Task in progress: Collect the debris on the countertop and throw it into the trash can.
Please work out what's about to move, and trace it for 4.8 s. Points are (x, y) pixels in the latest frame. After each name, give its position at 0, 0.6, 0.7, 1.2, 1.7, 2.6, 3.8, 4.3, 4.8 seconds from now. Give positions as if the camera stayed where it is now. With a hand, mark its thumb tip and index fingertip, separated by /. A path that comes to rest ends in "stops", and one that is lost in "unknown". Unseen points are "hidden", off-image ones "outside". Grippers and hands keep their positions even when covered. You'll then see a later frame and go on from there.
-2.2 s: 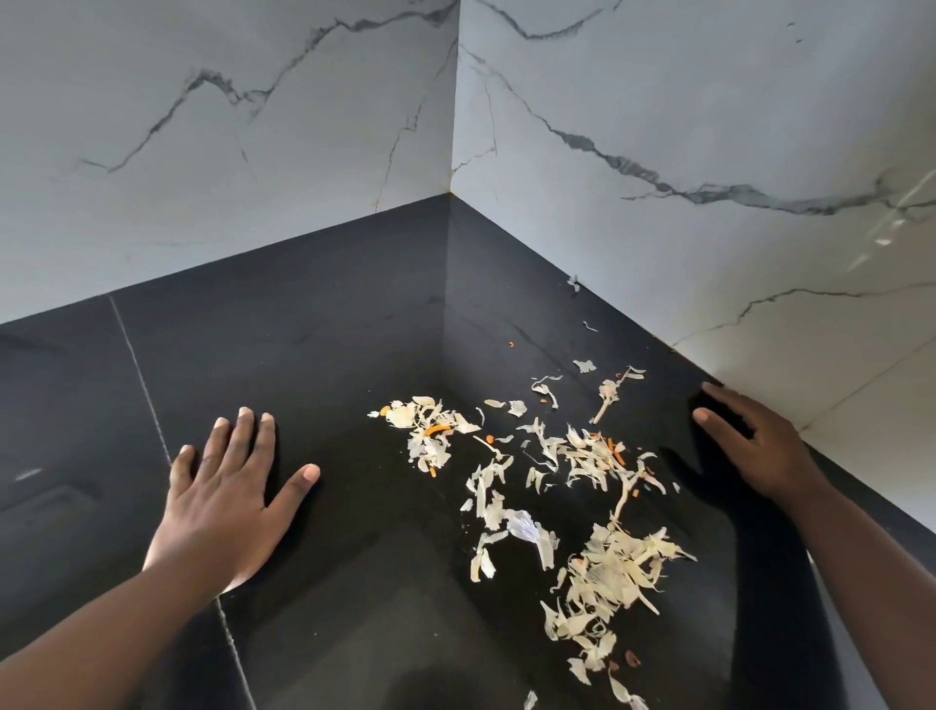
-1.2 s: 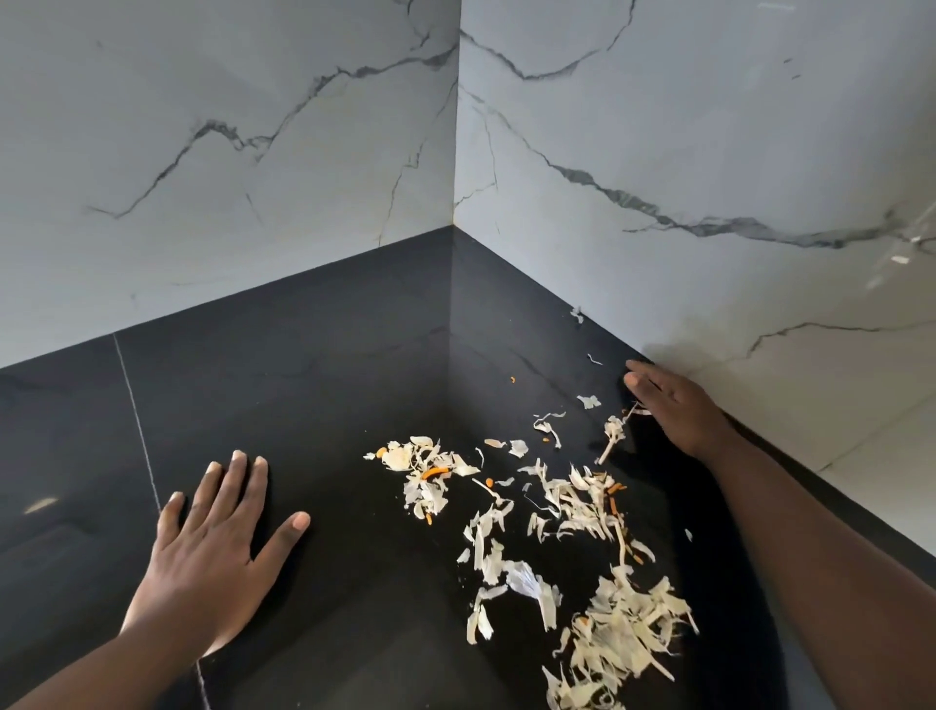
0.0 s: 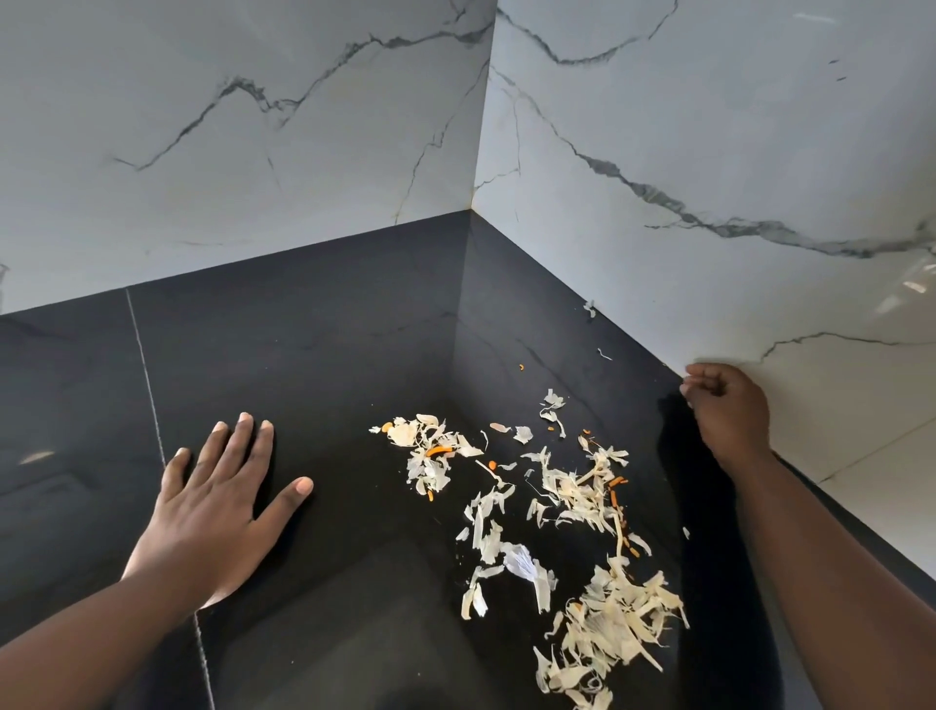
pile of pale vegetable peels and scraps: (559, 534) (559, 534) (559, 534) (558, 529) (550, 510) (553, 504) (609, 583) (588, 639) (591, 627)
left hand: (300, 479)/(265, 413) (302, 478)/(266, 412) (300, 478)/(265, 412) (301, 480)/(264, 412) (299, 474)/(260, 404) (295, 466)/(260, 411) (261, 475)/(250, 419) (273, 479)/(263, 426) (428, 650)/(350, 534)
right hand: (686, 390)/(680, 374) (656, 367)/(644, 364) (662, 362)/(662, 355) (589, 363)/(558, 362) (559, 295)/(558, 298) (355, 437)/(376, 418) (415, 599)/(567, 576) (300, 653)/(408, 550) outside

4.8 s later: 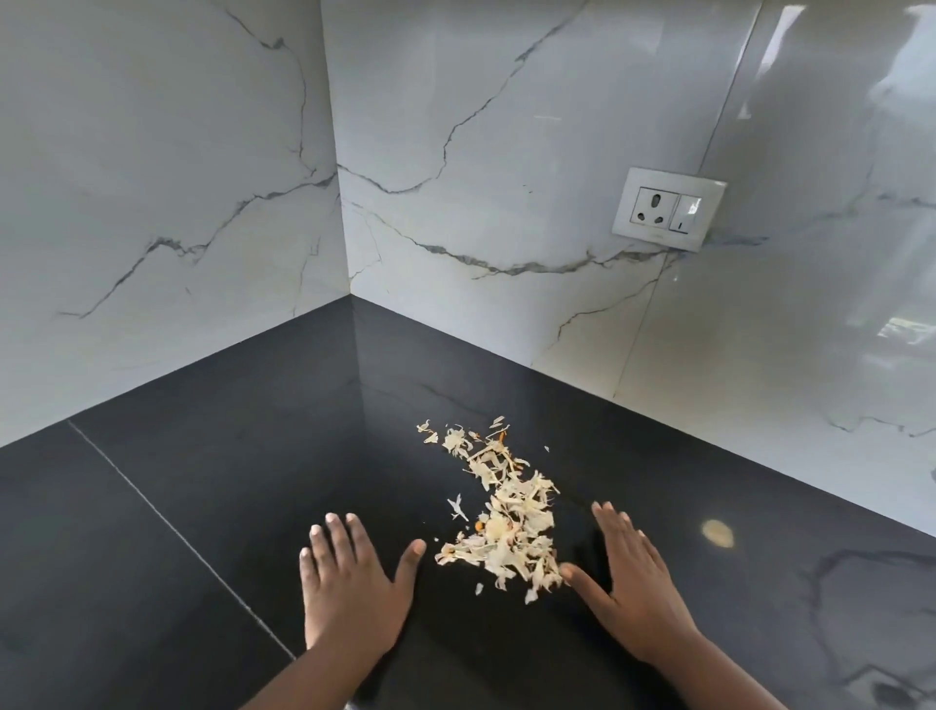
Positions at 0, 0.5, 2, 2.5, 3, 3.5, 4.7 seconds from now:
pile of pale vegetable peels and scraps: (509, 515) (537, 505) (504, 504) (515, 559) (531, 596) (525, 593) (528, 612)
left hand: (413, 540)/(341, 510) (576, 550)/(498, 490) (486, 451)/(472, 417) (511, 564)/(492, 489) (503, 601)/(474, 494) (544, 620)/(484, 526) (484, 602)/(448, 550)
right hand: (565, 565)/(596, 495) (578, 572)/(606, 499) (476, 456)/(464, 431) (504, 551)/(480, 505) (587, 635)/(581, 525) (505, 654)/(549, 520) (539, 695)/(532, 542)

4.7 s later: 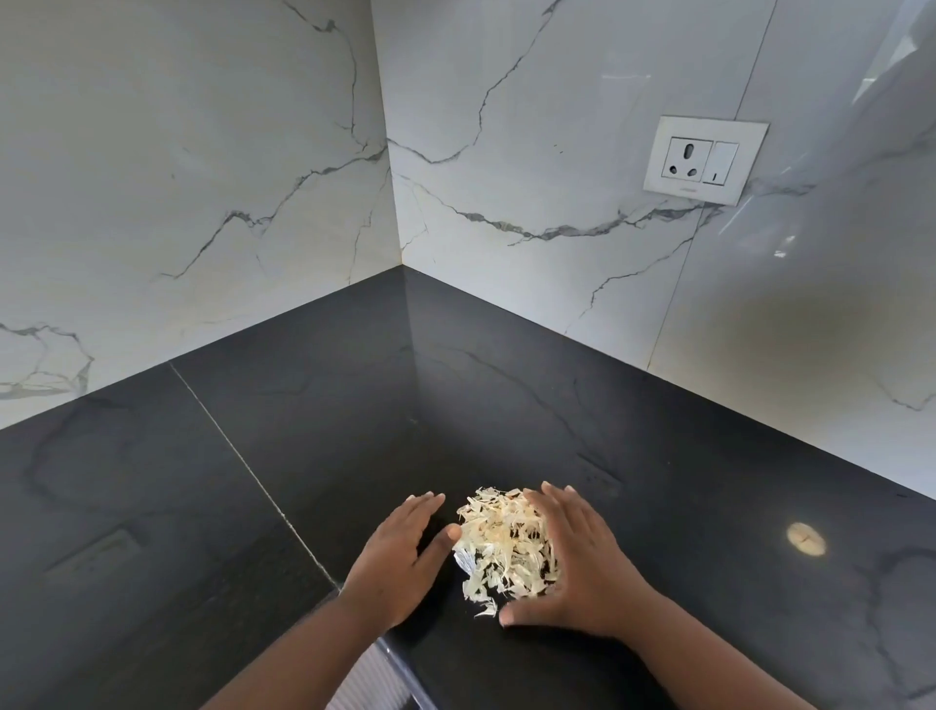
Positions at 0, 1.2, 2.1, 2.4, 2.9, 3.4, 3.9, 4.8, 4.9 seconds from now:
pile of pale vegetable peels and scraps: (505, 545) (472, 537) (425, 599) outside outside (495, 528) stops
left hand: (459, 527)/(445, 487) (353, 519)/(383, 519) outside outside outside outside outside (323, 654)/(352, 706) (334, 649)/(365, 695)
right hand: (502, 613)/(523, 488) (466, 534)/(473, 519) (337, 607)/(334, 651) outside outside outside outside (450, 622)/(586, 557) (448, 603)/(571, 529)

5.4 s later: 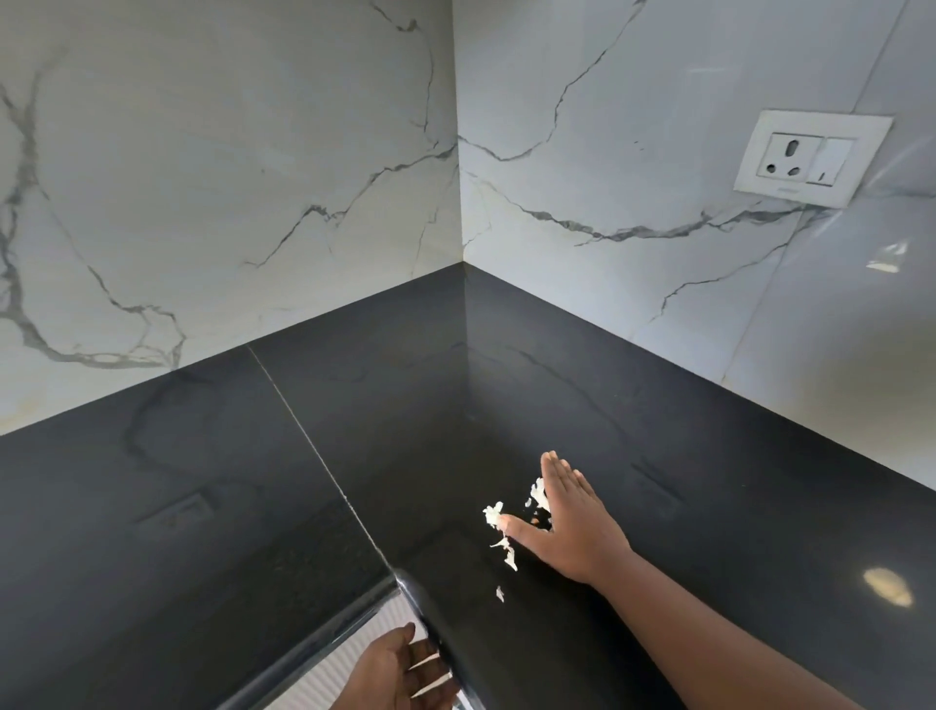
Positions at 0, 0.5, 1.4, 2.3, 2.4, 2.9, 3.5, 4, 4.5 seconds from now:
pile of pale vegetable peels and scraps: (519, 520) (525, 533) (534, 558) (548, 556) (550, 555) (580, 566) outside outside (600, 552)
left hand: (411, 635)/(445, 663) (414, 629)/(448, 659) (387, 664)/(410, 692) (400, 640)/(432, 677) (400, 634)/(431, 668) (383, 648)/(417, 684) outside outside outside
right hand: (502, 516)/(546, 446) (490, 559)/(478, 565) (525, 543)/(535, 516) (542, 608)/(525, 562) (556, 609)/(532, 578) (582, 580)/(563, 569) outside outside outside

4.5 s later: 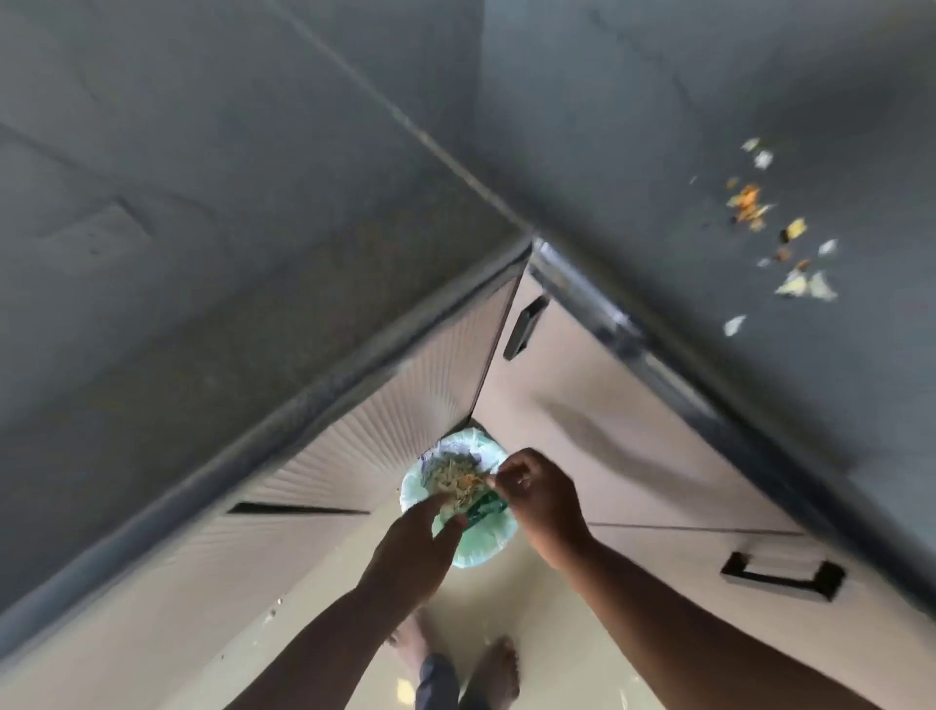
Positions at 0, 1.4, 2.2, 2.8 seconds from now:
pile of pale vegetable peels and scraps: (775, 234) (729, 250) (682, 262) (598, 354)
left hand: (465, 510)/(458, 483) (531, 172)/(605, 205) (633, 361)/(682, 429) (647, 305)/(682, 377)
right hand: (491, 479)/(497, 482) (845, 108)/(753, 85) (824, 211)/(725, 170) (725, 269)/(675, 205)

